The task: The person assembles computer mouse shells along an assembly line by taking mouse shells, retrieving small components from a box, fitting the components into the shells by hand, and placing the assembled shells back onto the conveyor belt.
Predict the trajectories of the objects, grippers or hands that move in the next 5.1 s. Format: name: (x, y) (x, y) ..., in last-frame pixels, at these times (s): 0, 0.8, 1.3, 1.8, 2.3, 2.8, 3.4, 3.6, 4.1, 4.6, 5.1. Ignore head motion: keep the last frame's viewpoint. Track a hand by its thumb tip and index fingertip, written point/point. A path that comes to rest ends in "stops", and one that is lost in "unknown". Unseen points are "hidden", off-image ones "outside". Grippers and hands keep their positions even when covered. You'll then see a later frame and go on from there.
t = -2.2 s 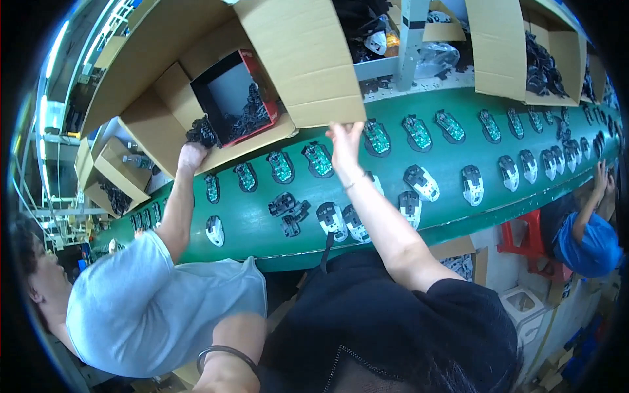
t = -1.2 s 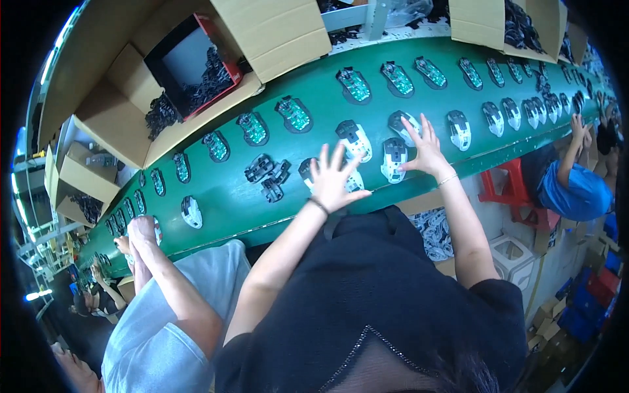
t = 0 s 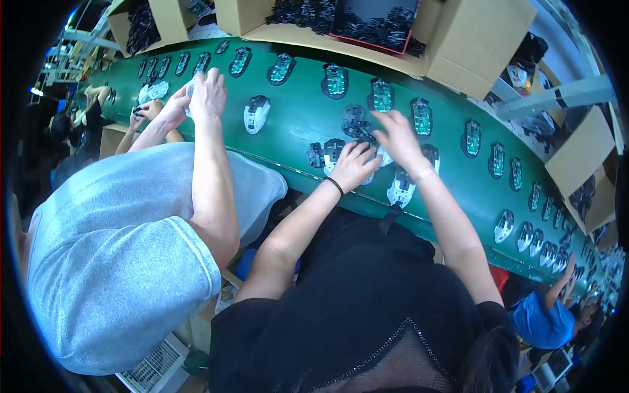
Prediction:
white and black mouse shell: (429, 159) (429, 159) (429, 159) (429, 159) (427, 158) (363, 142) (314, 125) (317, 116) (328, 113) (330, 124) (323, 123)
white and black mouse shell: (334, 156) (334, 156) (334, 156) (296, 141) (281, 129) stops
white and black mouse shell: (365, 169) (365, 169) (365, 169) (321, 140) (304, 142) stops
white and black mouse shell: (384, 153) (384, 153) (384, 153) (365, 128) (366, 153) (359, 155) (350, 158) stops
bunch of black plastic parts: (356, 125) (283, 131) (223, 91) (223, 91) hidden hidden hidden hidden hidden hidden hidden
small black side-button piece: hidden hidden hidden hidden hidden hidden (368, 20) (363, 15) (369, 75) (346, 119) (338, 125)
left hand: (375, 169)/(379, 158) (265, 126)/(273, 129) (341, 146)/(322, 131) (327, 156)/(322, 127) (368, 172)/(372, 151) (342, 134)/(357, 130) (313, 128)/(323, 122) (325, 124)/(326, 113) (333, 119)/(337, 103) (346, 141)/(335, 107) (335, 139)/(330, 108)
right hand: (378, 136)/(376, 112) (304, 100)/(298, 82) (330, 94)/(324, 82) (365, 142)/(372, 116) (427, 163)/(438, 143) (368, 149)/(379, 124) (368, 25)/(367, 17) (366, 17)/(364, 12) (378, 74)/(373, 66) (353, 121)/(353, 113) (342, 128)/(349, 125)

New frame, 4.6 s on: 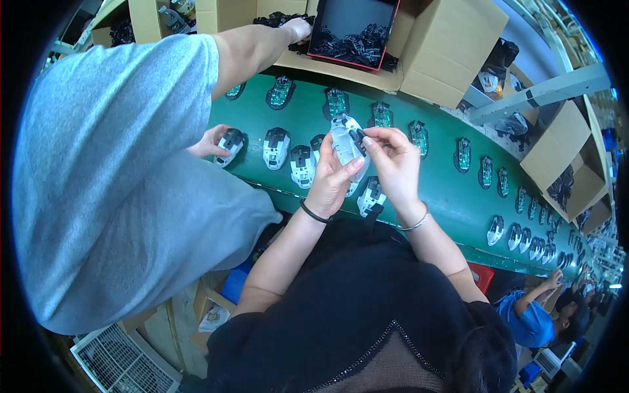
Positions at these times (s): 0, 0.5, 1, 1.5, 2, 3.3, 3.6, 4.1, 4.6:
white and black mouse shell: (349, 143) (342, 143) (346, 143) (319, 144) (308, 135) (256, 102) stops
left hand: (361, 160)/(345, 127) (350, 158)/(339, 128) (351, 162)/(342, 125) (309, 142)/(326, 134) (296, 134)/(319, 127) (252, 103)/(265, 92) (252, 103)/(265, 93) (252, 103)/(264, 91) (246, 103)/(263, 90)
right hand: (367, 141)/(367, 133) (356, 147)/(363, 145) (351, 154)/(352, 125) (343, 138)/(337, 122) (333, 138)/(327, 128) (276, 86)/(258, 89) (271, 89)/(255, 89) (255, 91)/(257, 76) (260, 105)/(257, 81)

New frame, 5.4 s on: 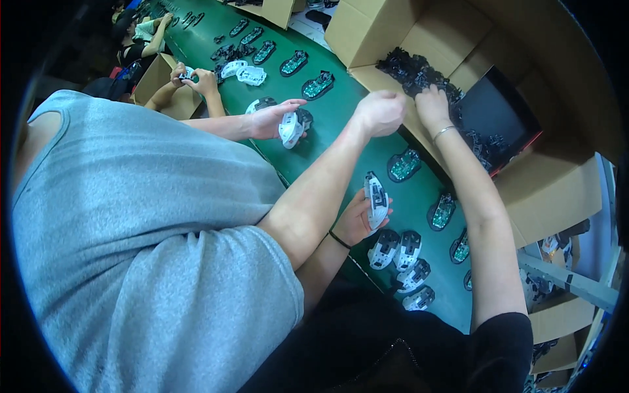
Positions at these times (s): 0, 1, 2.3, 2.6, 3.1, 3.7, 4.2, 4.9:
white and black mouse shell: (375, 200) (397, 247) (406, 237) (405, 228) (405, 226) (403, 228) (404, 222) (402, 221)
small black plastic insert: hidden (436, 268) hidden (443, 263) (433, 237) (407, 226) (403, 223) (402, 218)
left hand: (371, 197)/(378, 188) (396, 238)/(404, 233) (401, 221)/(413, 224) (400, 214)/(410, 215) (397, 210)/(411, 208) (396, 238)/(405, 207) (398, 236)/(407, 204) (391, 232)/(403, 203)
right hand: (422, 103)/(422, 106) (440, 271)/(442, 268) (447, 269)/(448, 261) (445, 268)/(446, 261) (434, 244)/(438, 238) (407, 234)/(413, 229) (409, 229)/(414, 222) (410, 223)/(412, 218)

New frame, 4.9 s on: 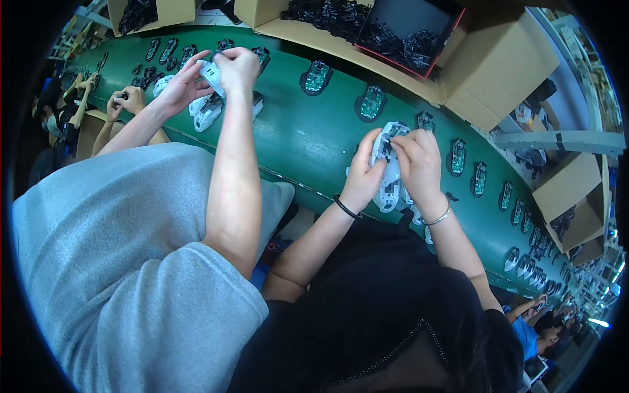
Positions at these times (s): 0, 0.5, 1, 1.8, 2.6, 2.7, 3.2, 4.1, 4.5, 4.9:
white and black mouse shell: (388, 149) (383, 145) (359, 139) (330, 122) (333, 118) (332, 118) (369, 148) (312, 139) stops
white and black mouse shell: (436, 228) (436, 228) (436, 228) (436, 228) (436, 228) (436, 228) (436, 228) (425, 211) (426, 209) (417, 193)
left hand: (383, 164)/(381, 132) (376, 158)/(372, 128) (353, 133)/(363, 124) (330, 114)/(340, 116) (330, 110)/(342, 112) (329, 110)/(340, 112) (376, 137)/(384, 144) (370, 193)/(394, 179) (394, 185)/(399, 176) (407, 169)/(407, 167)
right hand: (398, 147)/(399, 141) (384, 157)/(395, 134) (398, 157)/(409, 132) (359, 133)/(345, 119) (353, 116)/(335, 105) (350, 113)/(332, 103) (386, 160)/(388, 134) (421, 212)/(437, 196) (428, 210)/(446, 198) (427, 187)/(421, 177)

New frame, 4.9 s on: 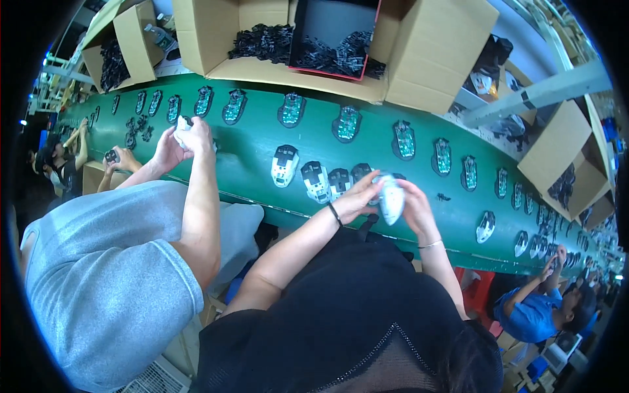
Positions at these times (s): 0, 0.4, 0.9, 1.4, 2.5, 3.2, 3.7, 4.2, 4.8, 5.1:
white and black mouse shell: (390, 199) (320, 166) (321, 158) (328, 153) (324, 162) (326, 171) (323, 168) (314, 164) (317, 167) (286, 172)
small black side-button piece: hidden hidden (336, 53) (352, 123) (322, 164) (325, 174) hidden hidden hidden hidden
small black plastic insert: (443, 197) (443, 197) (443, 197) (443, 197) (443, 197) (443, 197) (447, 200) (450, 202) (382, 161) (357, 140)
left hand: (378, 178)/(381, 174) (298, 143)/(317, 141) (299, 135)/(317, 138) (306, 138)/(312, 131) (321, 181)/(303, 140) (325, 190)/(314, 142) (305, 170)/(327, 144) (312, 169)/(316, 152) (312, 179)/(307, 148) (282, 178)/(274, 158)
right hand: (403, 191)/(398, 182) (345, 67)/(346, 68) (342, 61)/(335, 52) (354, 123)/(353, 118) (328, 170)/(336, 155) (322, 181)/(323, 157) (433, 187)/(432, 184) (455, 207)/(455, 199) (384, 159)/(383, 155) (347, 136)/(344, 130)

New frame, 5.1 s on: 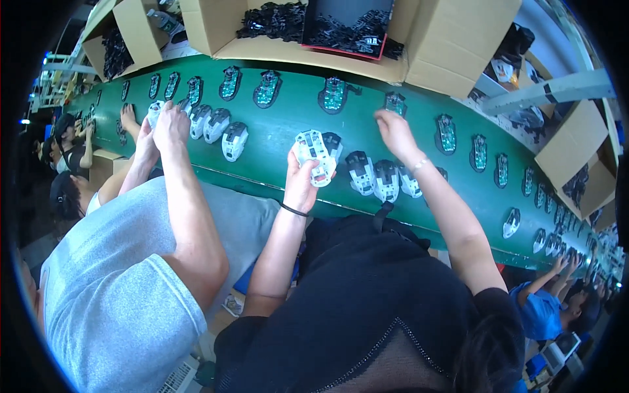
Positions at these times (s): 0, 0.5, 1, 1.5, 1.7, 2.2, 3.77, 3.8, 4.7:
white and black mouse shell: (316, 157) (308, 158) (330, 152) (343, 164) (344, 166) (353, 156) (326, 155) (323, 155) (331, 148)
small black plastic insert: (395, 125) (353, 97) (337, 139) (329, 174) (328, 177) (343, 168) hidden hidden hidden
small black plastic piece: hidden hidden hidden hidden hidden hidden (355, 35) (347, 30) (330, 123)
left hand: (317, 163)/(307, 141) (310, 162)/(300, 141) (328, 169)/(323, 132) (345, 179)/(339, 137) (345, 177)/(340, 138) (347, 172)/(343, 135) (318, 141)/(325, 130) (313, 141)/(320, 130) (321, 133)/(322, 116)
right hand: (381, 121)/(378, 115) (359, 104)/(358, 97) (362, 136)/(353, 133) (358, 173)/(349, 165) (356, 167)/(346, 158) (354, 168)/(358, 145) (360, 46)/(354, 43) (354, 37)/(348, 35) (335, 133)/(326, 119)

